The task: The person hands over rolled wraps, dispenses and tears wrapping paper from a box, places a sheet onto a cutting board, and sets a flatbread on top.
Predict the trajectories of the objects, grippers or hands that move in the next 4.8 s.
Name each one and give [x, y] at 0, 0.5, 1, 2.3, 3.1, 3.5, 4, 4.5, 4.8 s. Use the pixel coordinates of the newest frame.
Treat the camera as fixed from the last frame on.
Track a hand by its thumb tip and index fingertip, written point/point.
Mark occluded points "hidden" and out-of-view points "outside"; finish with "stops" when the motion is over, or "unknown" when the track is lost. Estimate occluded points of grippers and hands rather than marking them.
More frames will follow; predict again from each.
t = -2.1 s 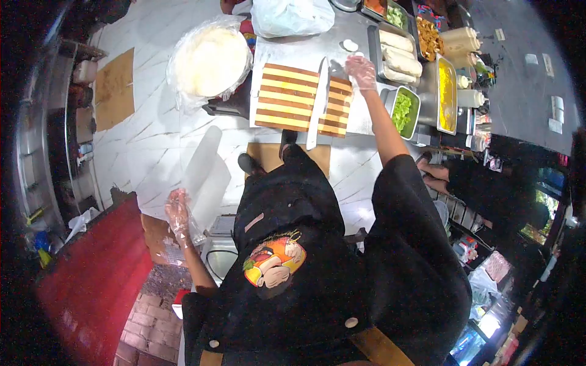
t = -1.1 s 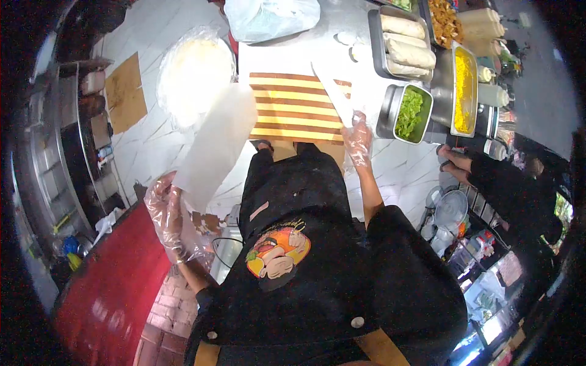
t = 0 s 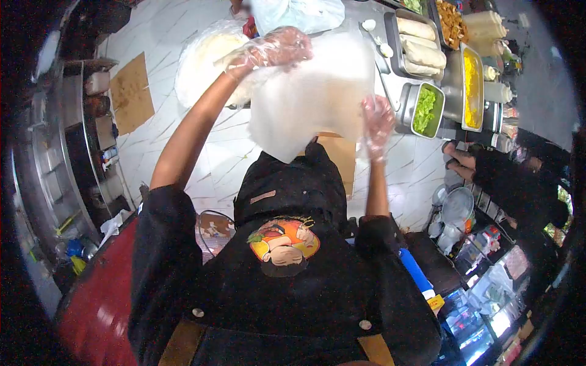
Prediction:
translucent wrapping paper sheet: [311, 93] [321, 97] [321, 97] [316, 101] [316, 101] [316, 101] [335, 98] stops
container in pale blue plastic bag: [298, 13] [298, 13] [298, 13] [298, 13] outside [364, 89] [444, 256] [408, 255] [368, 273]
left hand: [312, 57]/[306, 56] [279, 87]/[279, 93] [282, 82]/[277, 83] [269, 51]/[254, 46] [211, 148]/[213, 140] [232, 132]/[235, 124] [392, 163]/[386, 151] [447, 212]/[445, 205] [471, 227]/[470, 221]
right hand: [361, 103]/[372, 97] [351, 47]/[350, 45] [365, 102]/[382, 91] [342, 61]/[349, 46] outside [421, 55]/[421, 51] [443, 256]/[447, 252] [401, 266]/[402, 266] [368, 282]/[367, 283]

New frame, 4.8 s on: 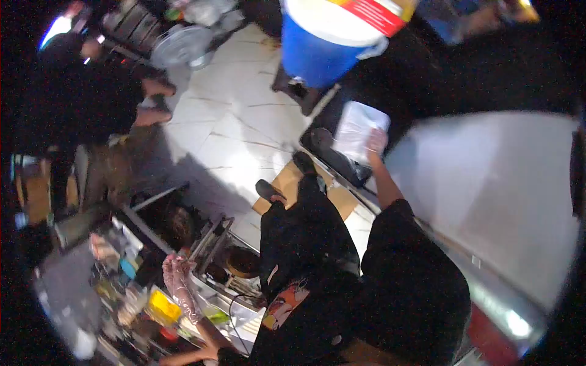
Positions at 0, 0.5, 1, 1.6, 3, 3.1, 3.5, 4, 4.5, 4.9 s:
container in pale blue plastic bag: [360, 131] [379, 127] hidden hidden hidden hidden hidden hidden hidden [397, 143]
left hand: [176, 261]/[174, 255] [248, 292]/[250, 286] [283, 345]/[283, 341] [277, 348]/[278, 347] [278, 352]/[279, 356] [279, 350]/[278, 354] [281, 334]/[273, 338] [271, 349]/[269, 349] [252, 338]/[253, 336] [287, 332]/[289, 329]
right hand: [373, 126]/[375, 124] [372, 96]/[375, 90] [250, 291]/[246, 286] [243, 332]/[233, 329] [238, 335]/[237, 333] [239, 338]/[238, 335] [242, 345]/[233, 344] [257, 346]/[250, 346] [202, 322]/[206, 315] [238, 326]/[240, 321]

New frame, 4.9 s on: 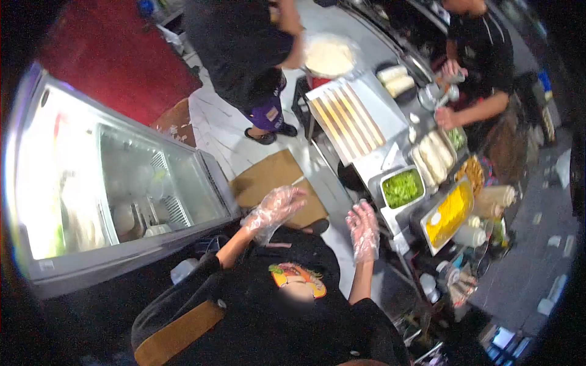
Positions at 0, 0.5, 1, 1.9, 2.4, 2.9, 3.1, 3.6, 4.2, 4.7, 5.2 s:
round flatbread: [329, 57] [329, 57] [329, 57] [329, 55] [330, 40] [346, 66] [351, 75] [352, 119] stops
left hand: [302, 204]/[302, 195] [197, 207]/[199, 200] [199, 178]/[200, 173] [305, 42]/[309, 43] [317, 52]/[326, 48] [319, 42]/[322, 45] [335, 50]/[338, 61] [348, 92]/[350, 94] [341, 100]/[343, 99] [339, 99]/[348, 91] [336, 102]/[349, 93]
right hand: [365, 212]/[363, 204] [256, 193]/[253, 186] [256, 137]/[259, 131] [327, 59]/[330, 63] [338, 33]/[339, 40] [355, 57]/[356, 63] [364, 63]/[365, 68] [367, 135]/[373, 136] [371, 133]/[375, 136] [351, 126]/[369, 122] [346, 118]/[370, 116]

